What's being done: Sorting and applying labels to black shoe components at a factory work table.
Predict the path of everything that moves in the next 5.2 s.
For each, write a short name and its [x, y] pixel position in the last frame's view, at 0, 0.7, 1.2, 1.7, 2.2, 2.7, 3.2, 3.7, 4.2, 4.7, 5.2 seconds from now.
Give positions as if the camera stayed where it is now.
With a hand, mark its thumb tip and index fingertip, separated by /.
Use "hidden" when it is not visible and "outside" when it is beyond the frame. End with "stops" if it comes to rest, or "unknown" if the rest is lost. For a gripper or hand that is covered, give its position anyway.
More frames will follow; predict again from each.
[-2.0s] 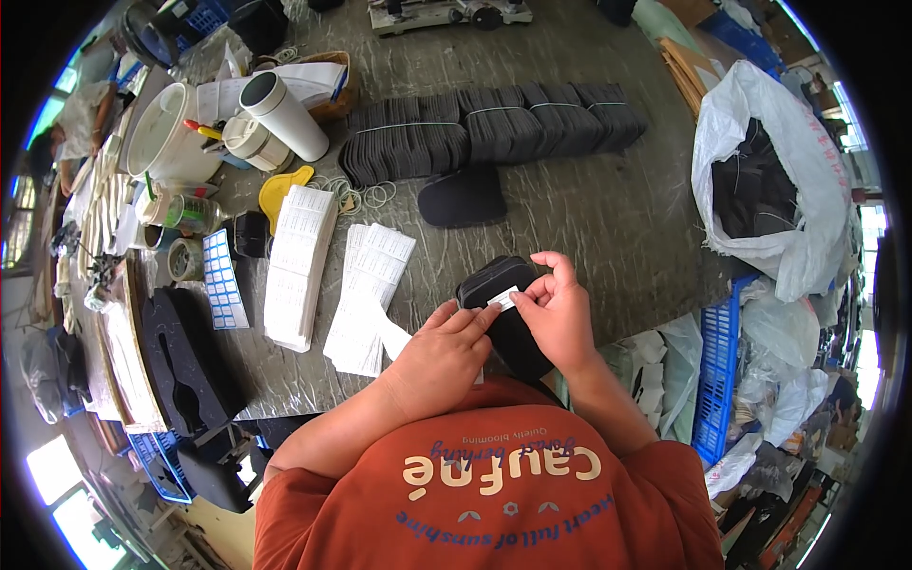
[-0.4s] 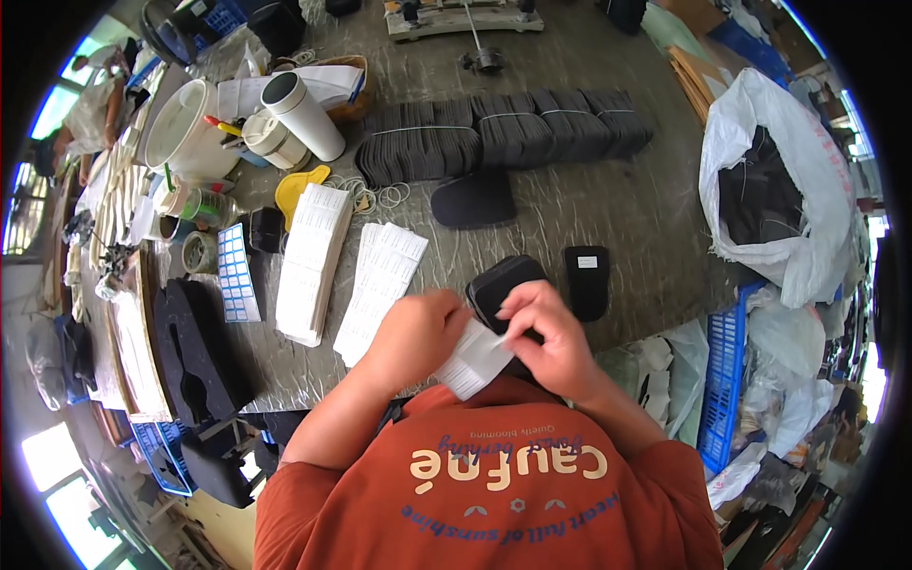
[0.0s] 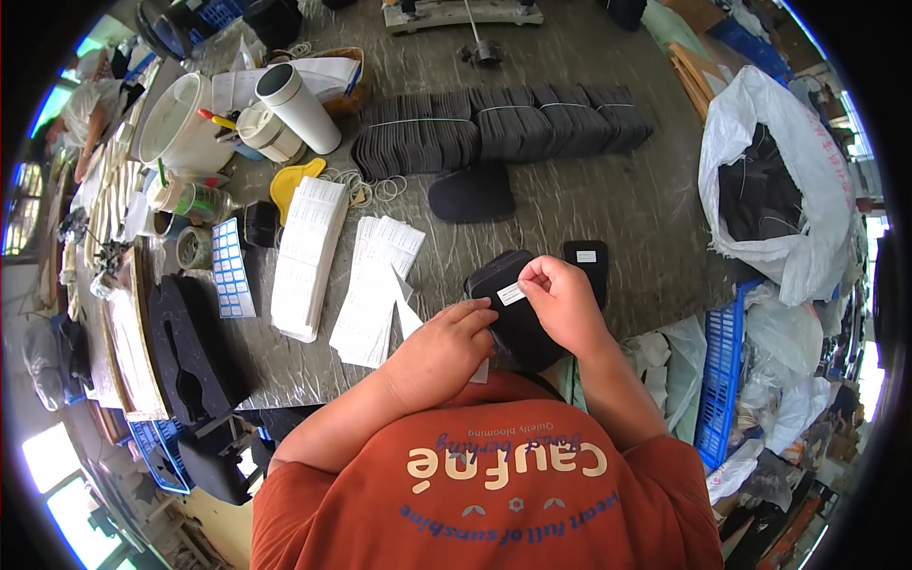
white label backing sheet: [447, 344] [416, 315] [407, 310] [479, 343] [474, 359] [468, 360] [456, 349] [432, 297] [429, 279] [361, 190] [353, 196]
black fabric shoe piece: [589, 271] [589, 271] [537, 307] [592, 278] stops
small white label: [512, 294] [507, 293] [531, 278] [591, 260] stops
small white label: hidden hidden hidden hidden hidden hidden [536, 270] [523, 286] [513, 289] [513, 292] [507, 285]
right hand: [521, 283]/[523, 282] [517, 284]/[528, 262] [551, 262]/[565, 262] [489, 335]/[496, 318] [480, 357]/[487, 345] [483, 361]/[490, 347] [494, 318]/[510, 297] [496, 306]/[506, 291] [503, 312]/[510, 292] [508, 320]/[516, 299] [503, 312]/[510, 292]

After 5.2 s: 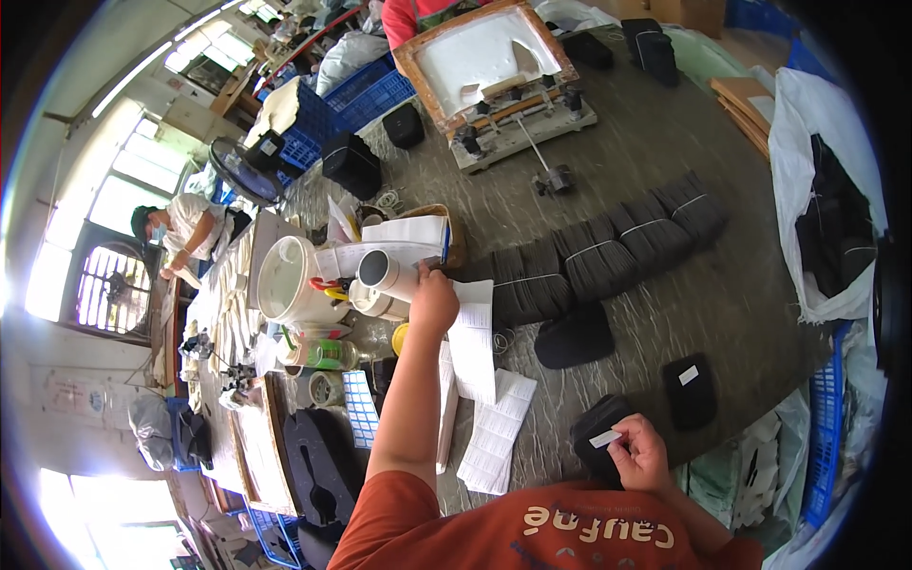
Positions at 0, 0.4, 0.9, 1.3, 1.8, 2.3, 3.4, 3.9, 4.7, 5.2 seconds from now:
white label backing sheet: [473, 342] [502, 441] [571, 512] [571, 515] [577, 510] [579, 508] [586, 485] [589, 482] [583, 498] [585, 496]
small white label: [604, 437] [610, 448] [614, 433] [608, 433] [608, 432] [677, 401] stops
left hand: [446, 284]/[437, 282] [489, 409]/[488, 409] [583, 491]/[579, 481] [586, 489]/[581, 481] [586, 486]/[585, 476] [594, 477]/[587, 471] [575, 473]/[577, 474] [586, 470]/[590, 473] [582, 479]/[585, 470] [581, 480]/[589, 467]
right hand: [608, 448]/[613, 431] [618, 443]/[619, 438] [623, 426]/[625, 425] [618, 425]/[620, 425] [616, 426]/[627, 405] [628, 409]/[637, 407] [591, 480]/[597, 469] [594, 479]/[598, 479] [621, 423]/[622, 423] [624, 419]/[631, 410]

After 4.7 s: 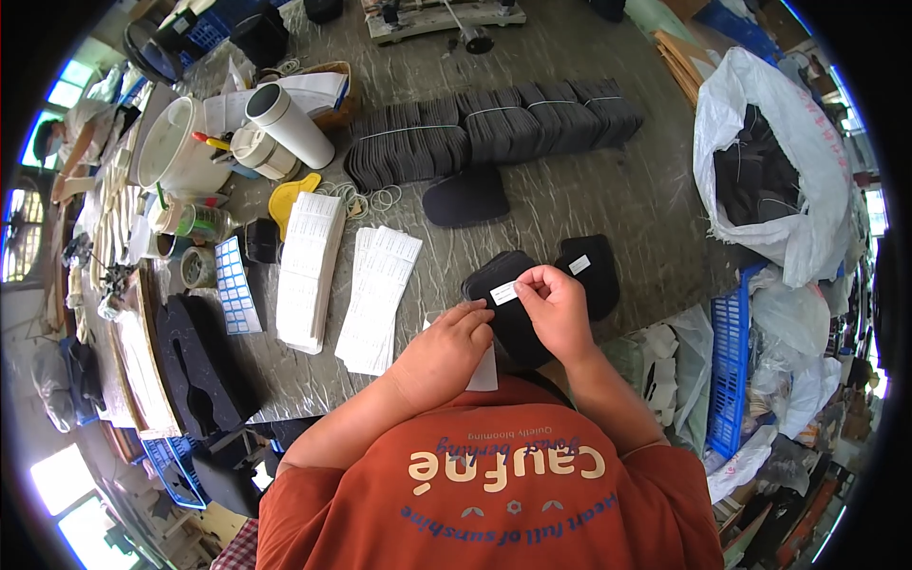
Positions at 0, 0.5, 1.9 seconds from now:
white label backing sheet: [480, 370] [482, 369] [478, 321]
small white label: [504, 292] [505, 291] [603, 237]
left hand: [477, 347]/[479, 337] [475, 350]/[483, 335] [463, 308]/[466, 288]
right hand: [517, 286]/[518, 287] [519, 284]/[528, 274] [493, 339]/[497, 318]

